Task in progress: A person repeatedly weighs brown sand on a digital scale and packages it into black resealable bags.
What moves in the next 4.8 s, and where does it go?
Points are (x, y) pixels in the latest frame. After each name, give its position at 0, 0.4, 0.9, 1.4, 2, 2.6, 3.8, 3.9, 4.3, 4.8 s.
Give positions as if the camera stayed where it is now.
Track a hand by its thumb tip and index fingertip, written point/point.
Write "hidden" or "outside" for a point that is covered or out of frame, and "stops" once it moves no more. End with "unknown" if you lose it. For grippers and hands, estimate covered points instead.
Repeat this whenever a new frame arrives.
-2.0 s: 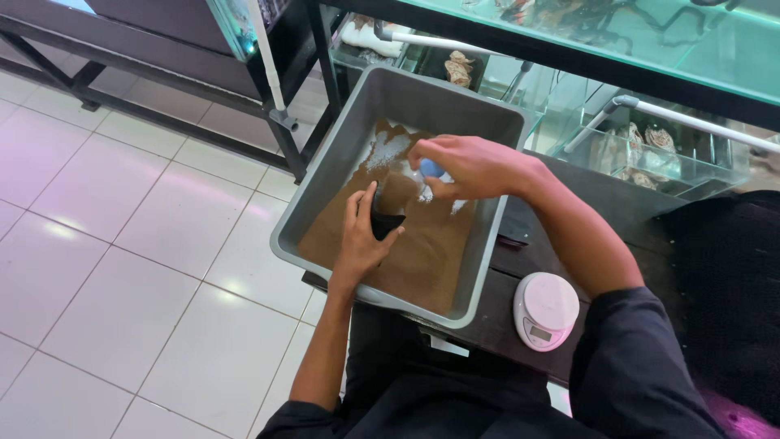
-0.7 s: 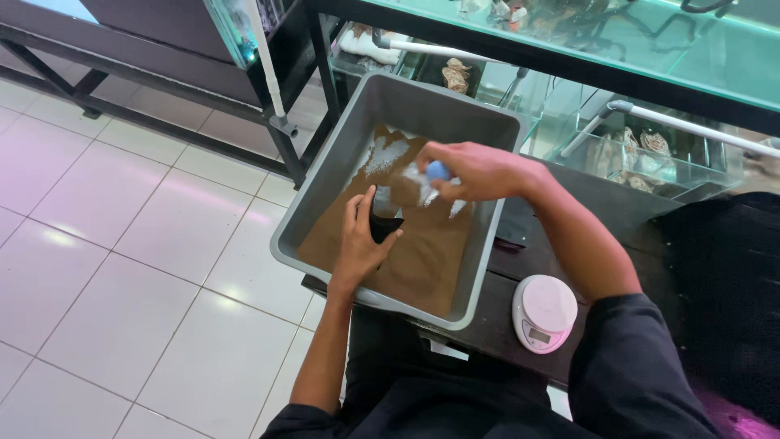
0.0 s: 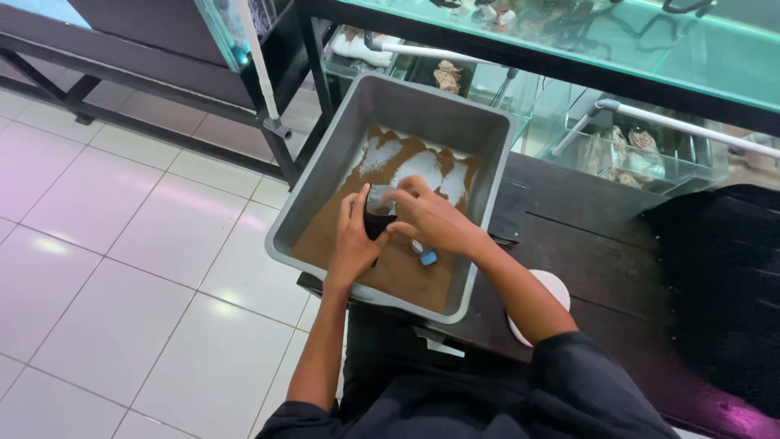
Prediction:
black resealable pouch: (379, 215) (392, 215) (442, 192) (545, 206) (647, 304) (635, 326) (634, 321) (632, 318) (584, 282) (562, 284)
left hand: (393, 233)/(367, 185) (392, 234)/(368, 185) (395, 226)/(383, 182) (500, 219)/(510, 214) (620, 296)/(633, 295) (626, 317)/(627, 300) (614, 305)/(616, 305) (610, 301)/(612, 302) (559, 274)/(560, 272) (539, 279)/(536, 264)
right hand: (389, 231)/(384, 197) (405, 201)/(404, 194) (466, 189)/(464, 186) (582, 238)/(582, 199) (668, 324)/(667, 312) (628, 348)/(635, 343) (634, 340)/(638, 337) (635, 337)/(637, 334) (595, 300)/(598, 300) (576, 304)/(591, 294)

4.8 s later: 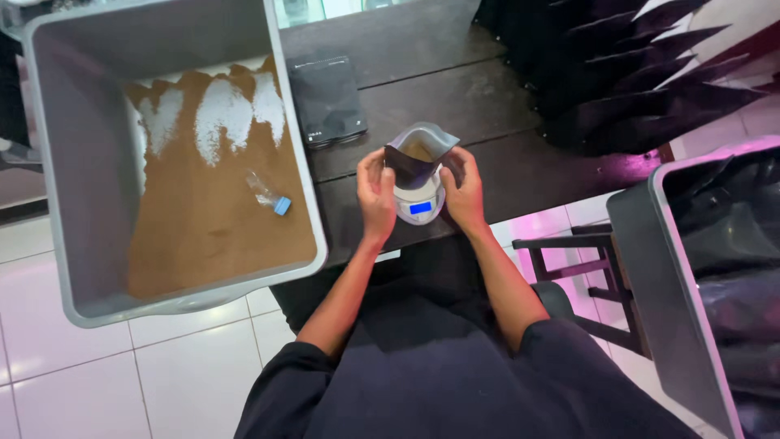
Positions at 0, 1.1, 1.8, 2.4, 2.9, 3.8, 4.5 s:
black resealable pouch: (417, 156) (419, 158) (324, 135) (290, 148) (285, 152) (286, 148) (388, 130)
left hand: (389, 167)/(381, 153) (394, 167)/(392, 156) (305, 164)/(306, 158) (306, 167)/(291, 155) (311, 166)/(302, 152) (309, 162)/(297, 145) (358, 151)/(357, 134)
right hand: (441, 166)/(450, 147) (444, 167)/(444, 163) (358, 180)/(385, 118) (328, 180)/(338, 118) (329, 170)/(320, 108) (334, 170)/(323, 109) (383, 176)/(396, 133)

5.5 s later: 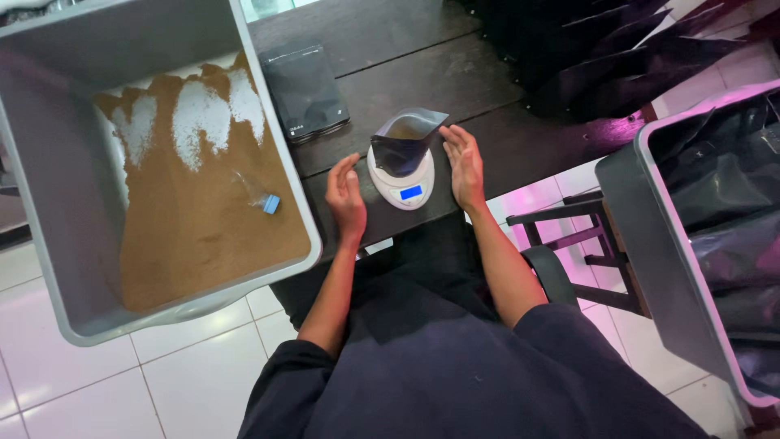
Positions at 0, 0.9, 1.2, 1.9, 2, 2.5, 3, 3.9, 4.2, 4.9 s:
black resealable pouch: (403, 143) (403, 147) (436, 139) (495, 147) (493, 147) (492, 151) (496, 151) stops
left hand: (352, 172)/(349, 158) (375, 165)/(369, 150) (406, 143)/(409, 134) (480, 167)/(489, 113) (487, 170)/(493, 116) (490, 159)/(490, 141) (494, 146)/(496, 135) (502, 151)/(495, 144) (495, 148)/(498, 142) (487, 143)/(495, 139)
right hand: (473, 148)/(454, 123) (432, 149)/(435, 131) (460, 141)/(460, 142) (491, 165)/(522, 124) (481, 168)/(507, 126) (485, 155)/(492, 145) (498, 149)/(506, 138) (499, 147)/(507, 149) (512, 150)/(516, 148) (510, 154)/(518, 139)

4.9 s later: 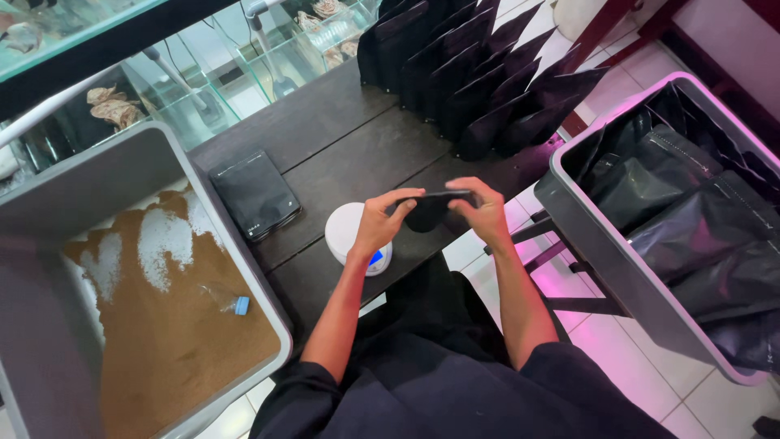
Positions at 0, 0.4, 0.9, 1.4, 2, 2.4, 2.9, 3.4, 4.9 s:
black resealable pouch: (430, 207) (428, 209) (402, 170) (365, 116) (350, 88) (344, 79) (344, 75) (341, 78) hidden
black resealable pouch: (255, 194) (255, 194) (255, 194) (255, 194) (255, 194) (255, 194) (255, 194) (255, 194) (300, 203)
left hand: (417, 199)/(423, 194) (418, 218)/(417, 195) (400, 181)/(388, 172) (363, 130)/(350, 124) (349, 104)/(335, 97) (343, 91)/(328, 78) (343, 90)/(322, 71) (344, 149)/(319, 129) (303, 258)/(270, 249)
right hand: (444, 201)/(448, 186) (425, 228)/(434, 194) (416, 192)/(429, 161) (416, 182)/(418, 167) (383, 163)/(385, 140) (361, 144)/(360, 112) (358, 143)/(357, 113) (356, 150)/(352, 123) (322, 158)/(319, 174)

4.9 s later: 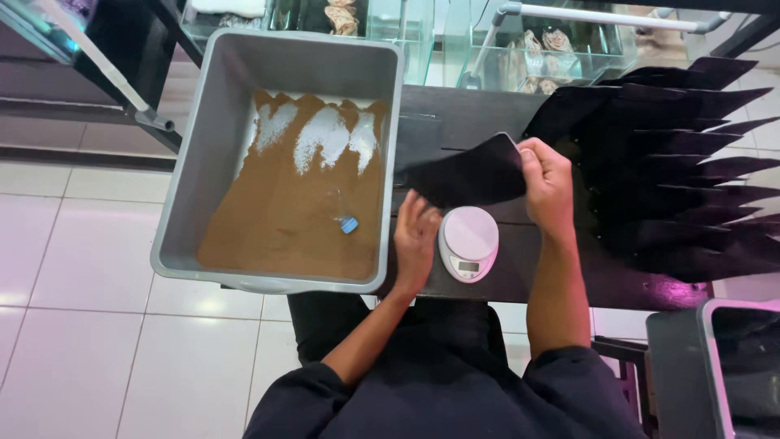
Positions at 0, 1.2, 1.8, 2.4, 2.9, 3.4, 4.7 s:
black resealable pouch: (467, 174) (301, 196) (277, 203) (293, 222) (287, 231) (289, 224) (310, 195)
left hand: (435, 218)/(412, 193) (326, 211)/(318, 192) (321, 222)/(309, 208) (321, 226)/(334, 236) (318, 224)/(316, 251) (321, 221)/(329, 243) (252, 194)/(239, 186)
right hand: (526, 152)/(511, 162) (322, 235)/(315, 195) (324, 222)/(319, 208) (322, 223)/(324, 219) (328, 219)/(333, 217) (324, 212)/(325, 216) (364, 222)/(346, 198)

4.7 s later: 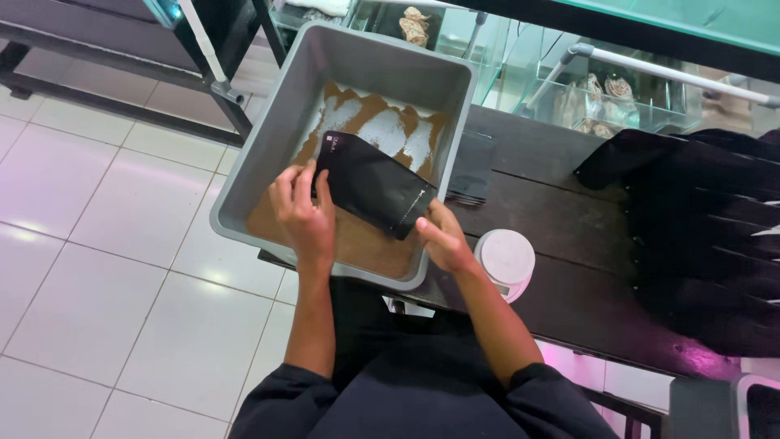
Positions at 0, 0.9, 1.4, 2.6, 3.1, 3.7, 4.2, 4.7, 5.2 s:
clear plastic bottle scoop with blue cap: hidden (386, 216) (386, 216) (370, 208) (387, 142) (335, 142) (365, 236) (386, 140) (344, 131)
black resealable pouch: (372, 184) (381, 192) (317, 181) (289, 181) (319, 182) stops
left hand: (324, 171)/(315, 161) (368, 217)/(335, 157) (339, 194)/(296, 136) (314, 185)/(252, 144) (343, 204)/(301, 151) (340, 201)/(305, 152) (339, 202)/(289, 146) (344, 204)/(307, 152) (340, 200)/(303, 153)
right hand: (420, 219)/(405, 193) (402, 210)/(418, 207) (378, 161)/(382, 134) (362, 215)/(380, 206) (383, 137)/(400, 148) (345, 140)/(356, 120) (356, 247)/(379, 243) (378, 134)/(386, 140) (350, 143)/(357, 116)

